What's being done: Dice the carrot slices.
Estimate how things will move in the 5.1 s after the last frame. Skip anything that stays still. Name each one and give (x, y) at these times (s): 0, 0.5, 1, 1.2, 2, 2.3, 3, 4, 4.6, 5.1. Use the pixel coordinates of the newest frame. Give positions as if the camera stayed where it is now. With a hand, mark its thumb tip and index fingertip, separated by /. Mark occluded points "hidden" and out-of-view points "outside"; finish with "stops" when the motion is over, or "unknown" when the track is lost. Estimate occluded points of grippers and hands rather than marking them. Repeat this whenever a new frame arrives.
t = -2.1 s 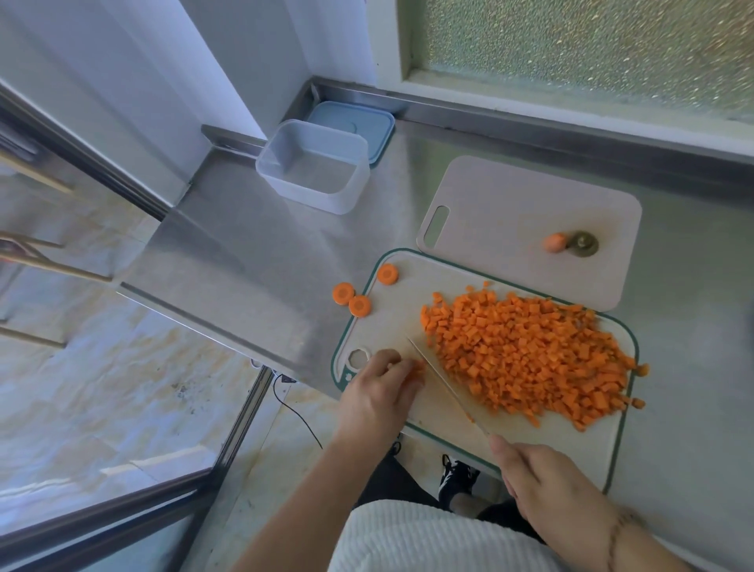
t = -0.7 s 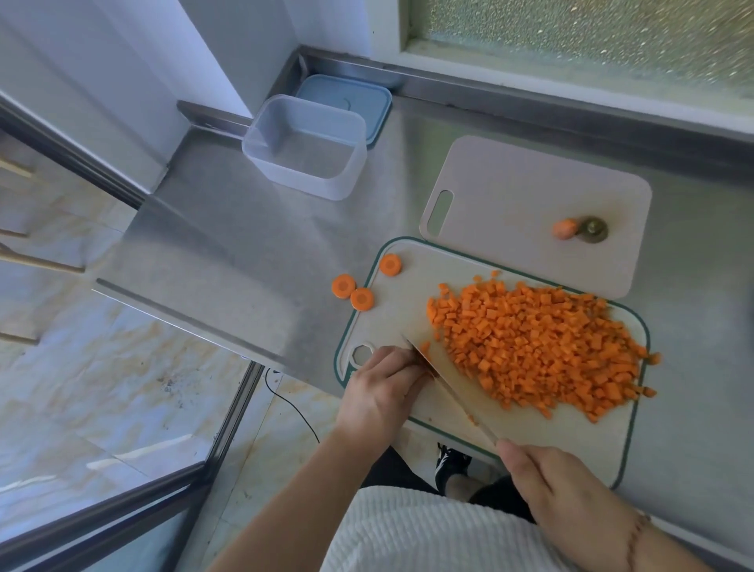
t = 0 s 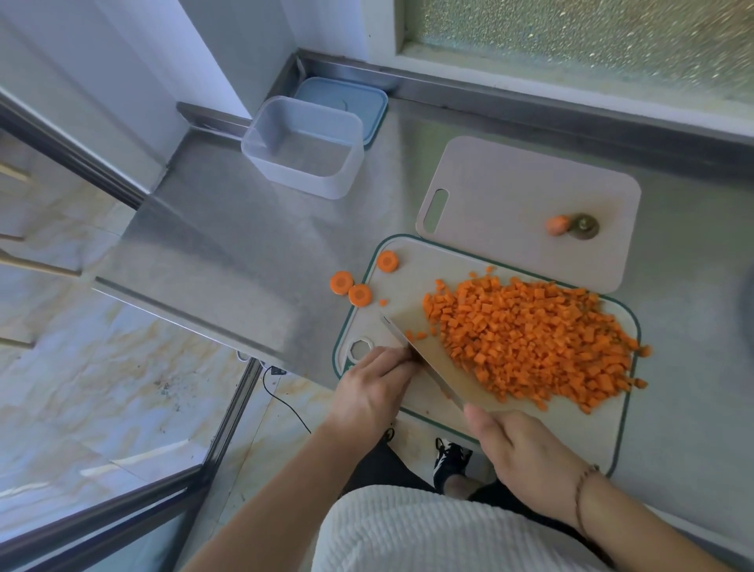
black-handled kitchen knife: (431, 372) (431, 375) (429, 392) (434, 376) (460, 365) (458, 387) (456, 391) (440, 397) (458, 407) (581, 371)
round carrot slice: (359, 295) (359, 295) (359, 295) (359, 295) (371, 305) (424, 378) (423, 374) (417, 362) (420, 361) (442, 385)
left hand: (407, 366)/(419, 364) (400, 365)/(410, 365) (388, 358)/(400, 362) (398, 355)/(405, 361) (383, 314)/(372, 299) (432, 375)/(421, 367) (419, 379)/(422, 379) (406, 378)/(416, 378) (405, 368)/(401, 374) (460, 354)/(462, 315)
right hand: (468, 406)/(501, 450) (466, 409)/(500, 458) (467, 423)/(498, 473) (473, 416)/(505, 469) (495, 396)/(511, 447) (501, 422)/(531, 474) (500, 426)/(535, 470) (480, 431)/(523, 480) (498, 433)/(538, 477) (638, 391)/(614, 449)

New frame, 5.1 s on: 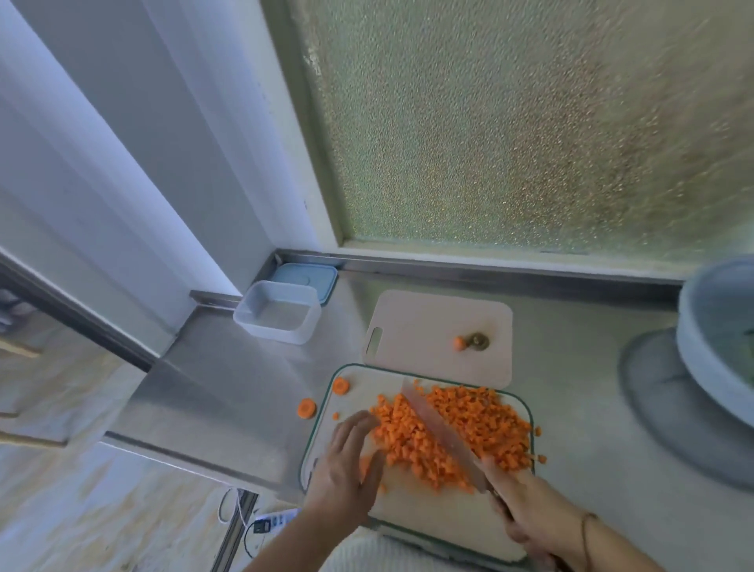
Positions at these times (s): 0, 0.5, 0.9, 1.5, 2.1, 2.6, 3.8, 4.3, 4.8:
black-handled kitchen knife: (451, 440) (477, 427) (471, 450) (454, 459) (435, 488) (424, 491) (383, 463) (376, 486) (365, 478)
round carrot slice: (364, 468) (364, 468) (364, 468) (364, 468) (361, 459) (352, 454) (346, 459) (354, 457) (354, 455)
left hand: (381, 445)/(380, 414) (444, 411)/(432, 367) (436, 413)/(448, 398) (366, 404)/(378, 396) (367, 481)/(374, 476) (349, 458)/(376, 464) (366, 472)/(361, 452) (363, 469)/(367, 467) (359, 464)/(365, 466)
right hand: (476, 445)/(491, 501) (508, 435)/(497, 497) (469, 464)/(488, 482) (477, 489)/(501, 542) (462, 533)/outside (446, 536)/outside (404, 493)/(417, 547) (396, 520)/(392, 545) (386, 508)/(402, 559)

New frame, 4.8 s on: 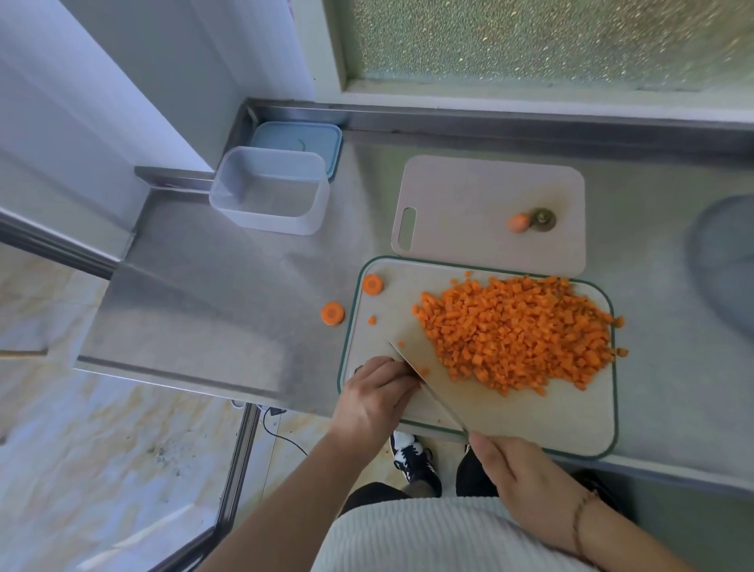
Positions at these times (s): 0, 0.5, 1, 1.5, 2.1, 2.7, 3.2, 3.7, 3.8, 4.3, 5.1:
black-handled kitchen knife: (435, 396) (431, 396) (428, 397) (446, 378) (477, 380) (454, 380) (447, 396) (432, 380) (436, 385) (426, 385) (438, 378)
round carrot slice: (372, 284) (372, 284) (372, 284) (372, 284) (384, 321) (399, 365) (415, 369) (412, 359) (414, 368) (411, 360) (417, 367)
left hand: (414, 376)/(418, 375) (397, 382)/(409, 380) (394, 388)/(407, 385) (410, 373)/(415, 374) (377, 293)/(379, 289) (398, 364)/(396, 361) (416, 375)/(416, 371) (413, 374)/(416, 372) (413, 373)/(413, 372) (405, 364)/(405, 368) (410, 360)/(413, 358)
right hand: (474, 432)/(492, 477) (470, 433)/(500, 479) (465, 428)/(491, 476) (480, 409)/(513, 468) (526, 436)/(524, 474) (487, 397)/(510, 449) (489, 430)/(519, 474) (466, 414)/(489, 457) (478, 419)/(504, 463) (463, 413)/(492, 463) (476, 406)/(501, 455)

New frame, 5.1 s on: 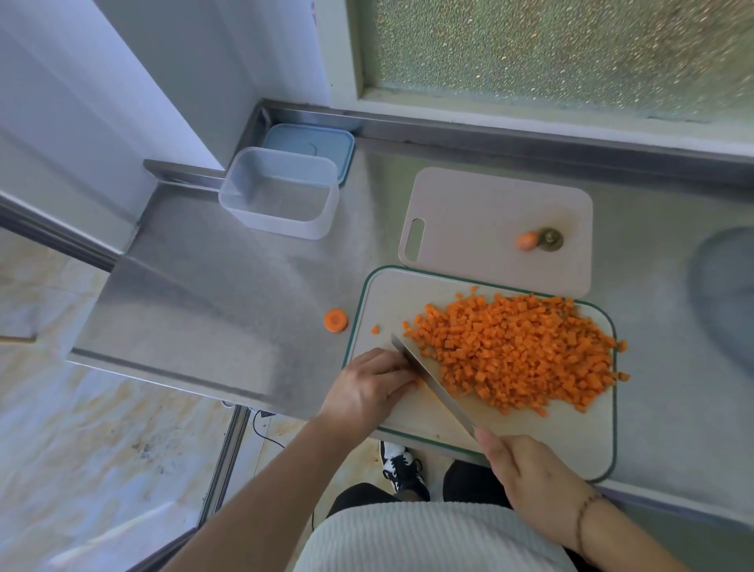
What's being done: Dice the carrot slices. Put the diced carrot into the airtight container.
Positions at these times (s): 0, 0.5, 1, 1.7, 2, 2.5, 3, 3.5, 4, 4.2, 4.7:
black-handled kitchen knife: (441, 393) (474, 387) (452, 404) (433, 402) (426, 392) (432, 399) (477, 421) (511, 430) (534, 409) (553, 346) (449, 206)
left hand: (412, 373)/(415, 370) (410, 379)/(414, 364) (423, 393)/(414, 383) (416, 390)/(418, 389) (412, 390)/(415, 391) (406, 385)/(410, 388) (414, 387)/(418, 384) (474, 359)/(445, 366) (455, 343)/(444, 354) (387, 318)/(405, 305) (319, 281)/(319, 271)
right hand: (479, 424)/(500, 475) (512, 421)/(534, 482) (491, 444)/(509, 498) (473, 442)/(498, 487) (462, 422)/(490, 468) (463, 429)/(494, 481) (526, 455)/(530, 431) (573, 488)/(532, 387) (620, 458)/(556, 406) (615, 381)/(585, 368) (466, 232)/(484, 239)

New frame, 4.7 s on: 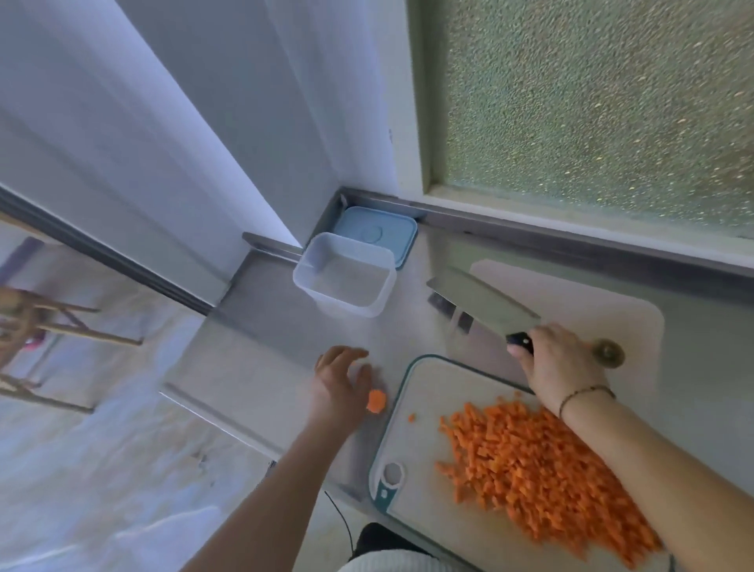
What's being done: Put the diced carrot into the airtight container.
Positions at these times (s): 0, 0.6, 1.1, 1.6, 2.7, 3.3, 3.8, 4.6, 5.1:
clear plastic container: (345, 274) (343, 274) (344, 356) outside (296, 402) (297, 406) (297, 406) (298, 407) (294, 559)
green-rimmed cutting board: (518, 478) (518, 478) (518, 478) (518, 478) (514, 482) (514, 484) (510, 492) (508, 499) (508, 499)
pile of diced carrot: (542, 475) (542, 475) (542, 475) (542, 475) (542, 475) (542, 475) (542, 475) (537, 470) (527, 463)
left hand: (363, 365)/(365, 354) (309, 280)/(299, 277) (299, 365)/(309, 344) outside (255, 422)/(274, 438) (404, 539)/(397, 472) (394, 522)/(390, 498) (269, 438)/(258, 439) (243, 561)/(259, 541)
right hand: (510, 340)/(530, 347) (499, 345)/(518, 342) outside/(716, 473) (648, 480)/(622, 443) outside outside outside (644, 515)/(645, 454) (609, 496)/(600, 435)

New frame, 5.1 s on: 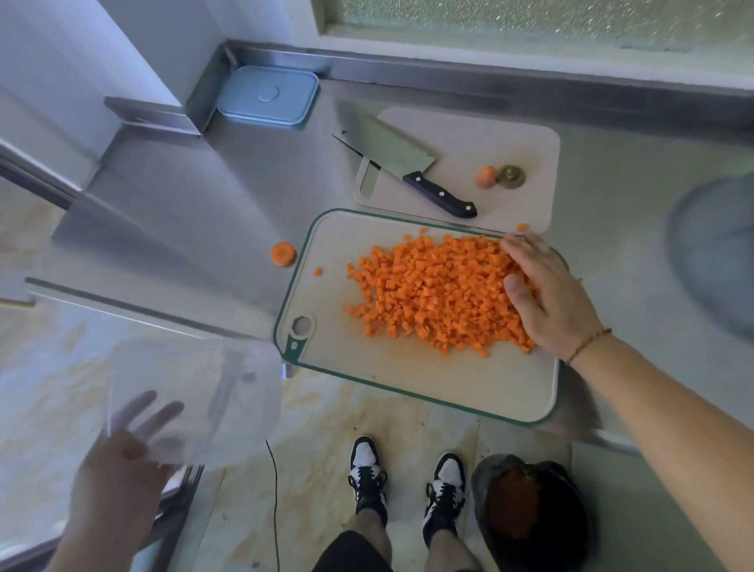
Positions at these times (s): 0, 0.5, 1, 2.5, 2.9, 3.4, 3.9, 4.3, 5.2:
clear plastic container: (196, 401) (442, 475) (463, 465) (463, 466) (460, 465) (457, 465) (458, 465) (455, 465) (433, 458)
pile of diced carrot: (442, 291) (441, 291) (443, 291) (440, 306) (429, 307) (424, 306) (424, 307) (423, 302) (422, 296)
left hand: (139, 419)/(155, 397) (386, 497)/(395, 451) (416, 498)/(417, 446) (414, 499)/(422, 446) (411, 499)/(418, 447) (411, 498)/(418, 446) (410, 499)/(417, 443) (411, 504)/(416, 444) (395, 505)/(407, 443)
right hand: (507, 271)/(503, 240) (506, 275)/(492, 247) (519, 267)/(495, 264) (503, 313)/(478, 311) (496, 343)/(472, 345) (494, 383)/(466, 396) (522, 366)/(476, 367) (499, 384)/(461, 405) (470, 217)/(448, 223)

